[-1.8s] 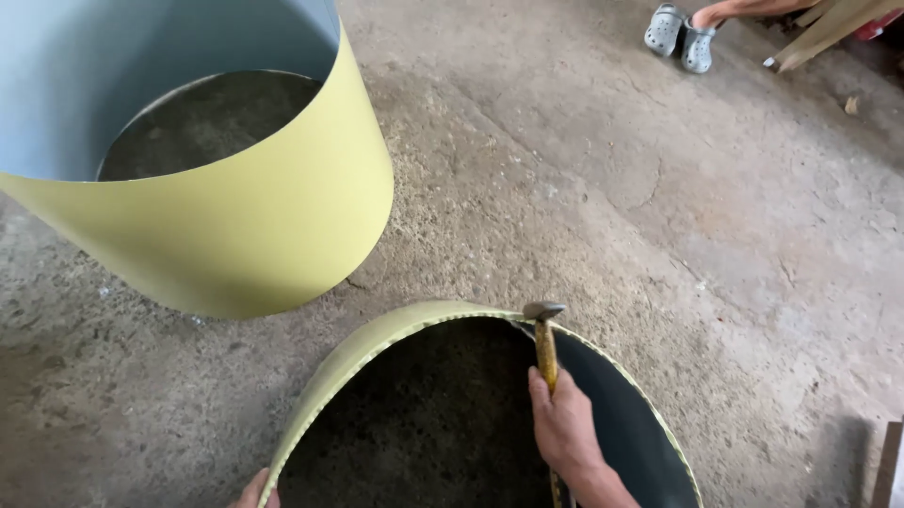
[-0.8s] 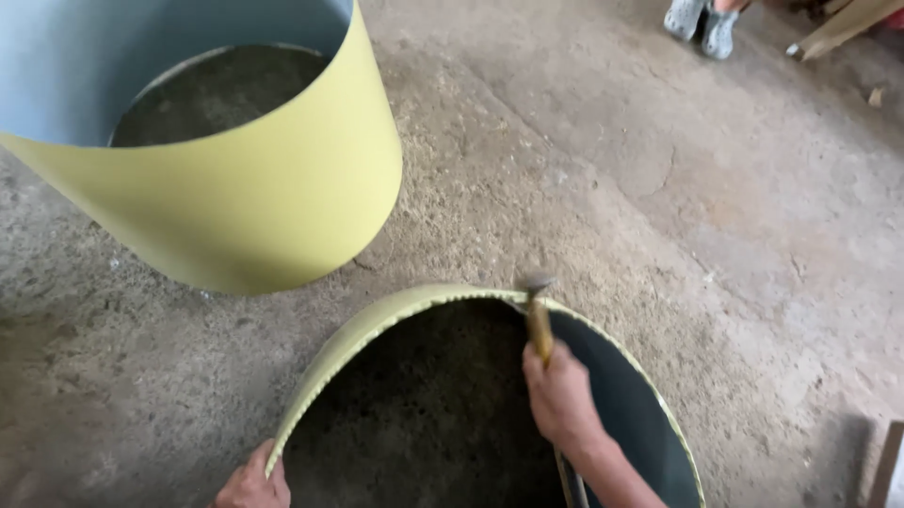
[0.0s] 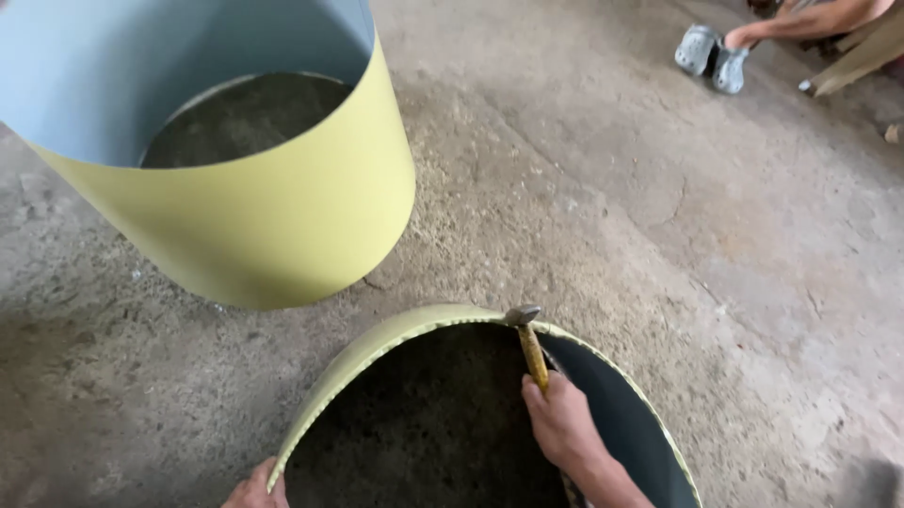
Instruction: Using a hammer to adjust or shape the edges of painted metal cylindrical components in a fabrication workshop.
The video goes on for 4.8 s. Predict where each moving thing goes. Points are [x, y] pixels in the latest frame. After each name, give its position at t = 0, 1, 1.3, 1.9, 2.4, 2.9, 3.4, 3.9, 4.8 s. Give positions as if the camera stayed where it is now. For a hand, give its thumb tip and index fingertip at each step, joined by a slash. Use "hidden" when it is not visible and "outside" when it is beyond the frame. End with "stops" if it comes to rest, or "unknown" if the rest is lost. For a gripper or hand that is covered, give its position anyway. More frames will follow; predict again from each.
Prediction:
hammer with yellow handle: [534, 358] [509, 355] [497, 344] [502, 355] [474, 359] [471, 360] [445, 367] [447, 365] [422, 387]
right hand: [528, 371]/[537, 382] [503, 375]/[519, 389] [488, 369]/[496, 381] [482, 367]/[491, 390] [470, 382]/[485, 395] [454, 377]/[469, 395] [445, 391]/[463, 404] [437, 389]/[453, 401] [425, 417]/[442, 421]

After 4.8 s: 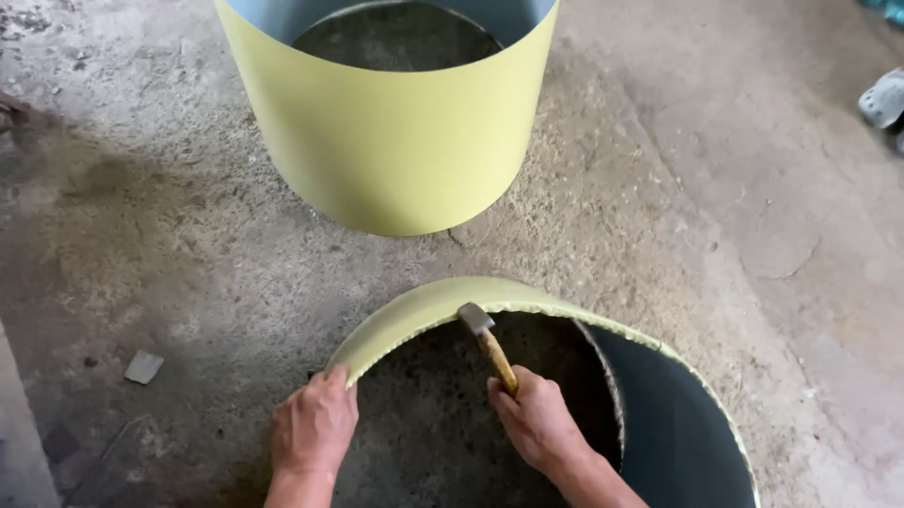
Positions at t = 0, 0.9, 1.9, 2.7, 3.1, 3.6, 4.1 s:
hammer with yellow handle: [496, 356] [510, 362] [482, 362] [443, 373] [422, 382] [421, 387] [395, 396]
left hand: [351, 372]/[341, 363] outside/[278, 494] outside outside/[280, 505] outside stops
right hand: [491, 385]/[505, 396] [498, 411]/[511, 423] [482, 404]/[506, 422] [461, 417]/[481, 428] [451, 418]/[475, 430] [445, 431]/[472, 440] [430, 436]/[454, 442]

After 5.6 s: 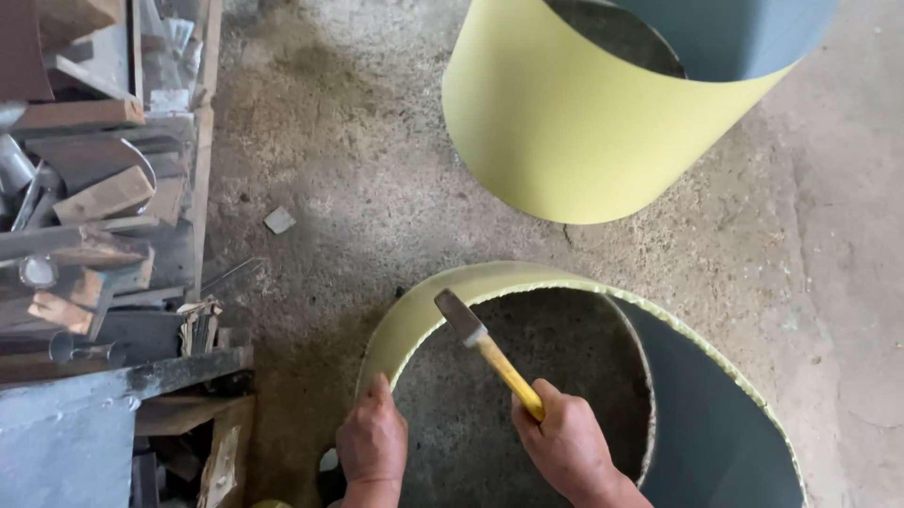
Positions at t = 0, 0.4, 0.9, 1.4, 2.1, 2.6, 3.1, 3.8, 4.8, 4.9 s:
hammer with yellow handle: [497, 361] [496, 383] [515, 378] [458, 379] [447, 375] [451, 358] [454, 351] [428, 399] [424, 438] [419, 439]
left hand: [386, 402]/[380, 381] [388, 403]/[384, 387] [399, 428]/[367, 407] unknown
right hand: [515, 404]/[536, 415] [510, 416]/[530, 427] [535, 426]/[552, 429] [487, 417]/[509, 429] [472, 412]/[493, 418] [471, 395]/[496, 393] [492, 385]/[523, 389] [468, 423]/[499, 419] [464, 457]/[488, 447] [462, 461]/[490, 450]

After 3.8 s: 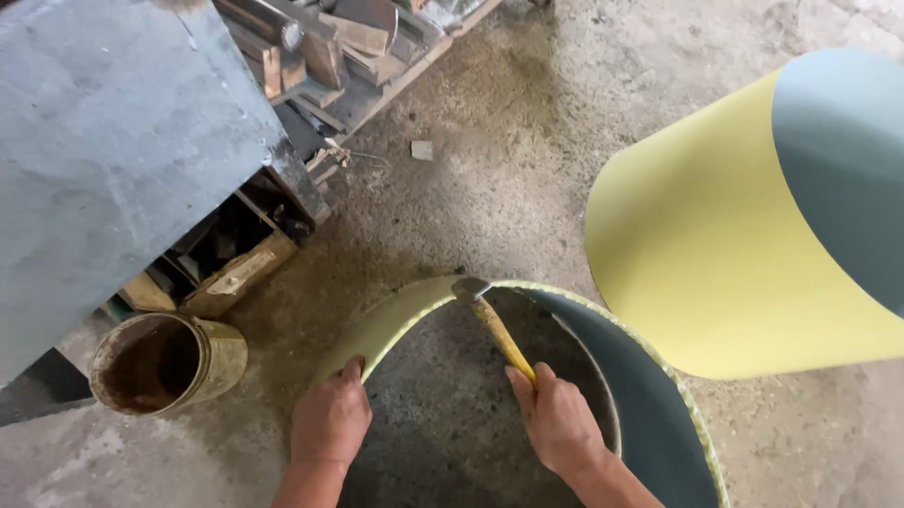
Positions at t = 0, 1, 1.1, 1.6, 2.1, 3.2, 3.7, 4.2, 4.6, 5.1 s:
hammer with yellow handle: [497, 330] [468, 356] [466, 353] [477, 373] [496, 380] [427, 387] [440, 393] [417, 409] [415, 437] [397, 420]
left hand: [353, 381]/[358, 357] [353, 387]/[358, 370] [354, 386]/[357, 367] [353, 385]/[358, 372] [331, 441]/[306, 429] [310, 507]/[295, 493] outside/[295, 496] outside/[290, 496] [309, 506]/[290, 494] [310, 488]/outside
right hand: [517, 370]/[538, 390] [490, 394]/[510, 405] [489, 394]/[513, 407] [481, 406]/[508, 419] [499, 425]/[522, 435] [456, 420]/[471, 420] [452, 429]/[473, 439] [444, 440]/[462, 442] [444, 465]/[458, 465] [421, 462]/[451, 467]

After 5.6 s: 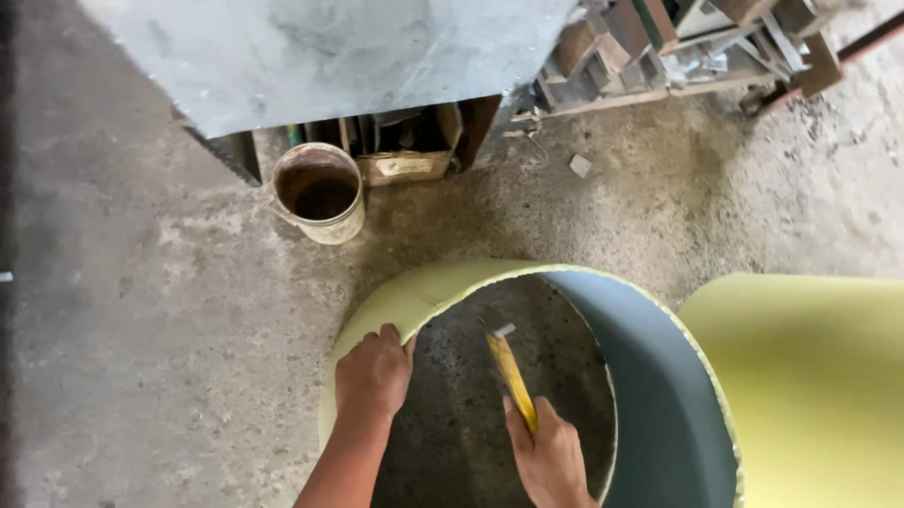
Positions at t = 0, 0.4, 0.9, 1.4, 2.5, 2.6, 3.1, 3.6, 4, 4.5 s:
hammer with yellow handle: [507, 367] [516, 326] [507, 352] [457, 341] [440, 361] [453, 370] [424, 386] [447, 392] [438, 410] [422, 410]
left hand: [410, 336]/[387, 346] [409, 337]/[384, 347] [393, 390]/[364, 406] outside/[330, 496] outside/[335, 496] outside/[335, 501] outside/[338, 502] outside/[338, 495] outside/[338, 498] outside/[342, 502]
right hand: [508, 404]/[530, 426] [509, 374]/[528, 392] [519, 392]/[541, 400] [472, 376]/[499, 383] [455, 400]/[479, 404] [455, 405]/[479, 408] [444, 415]/[467, 415] [455, 423]/[478, 417] [447, 435]/[467, 430] [449, 440]/[468, 429]

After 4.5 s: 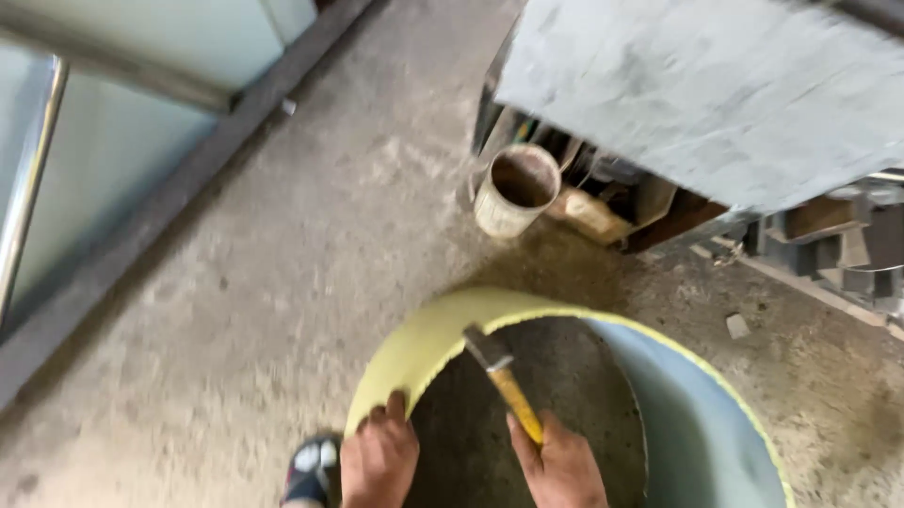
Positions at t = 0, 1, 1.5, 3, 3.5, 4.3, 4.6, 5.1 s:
hammer with yellow handle: [507, 387] [477, 412] [512, 447] [478, 438] [502, 421] [488, 437] [459, 431] [474, 479]
left hand: [397, 418]/[396, 401] [396, 416]/[395, 399] [407, 426]/[368, 392] outside/[359, 507] outside/[349, 492] outside/[358, 502] stops
right hand: [513, 427]/[531, 435] [493, 448]/[513, 449] [510, 464]/[523, 464] [486, 476]/[501, 479] [501, 448]/[514, 460] [493, 459]/[506, 465] [481, 473]/[497, 478] [465, 495]/[473, 493]

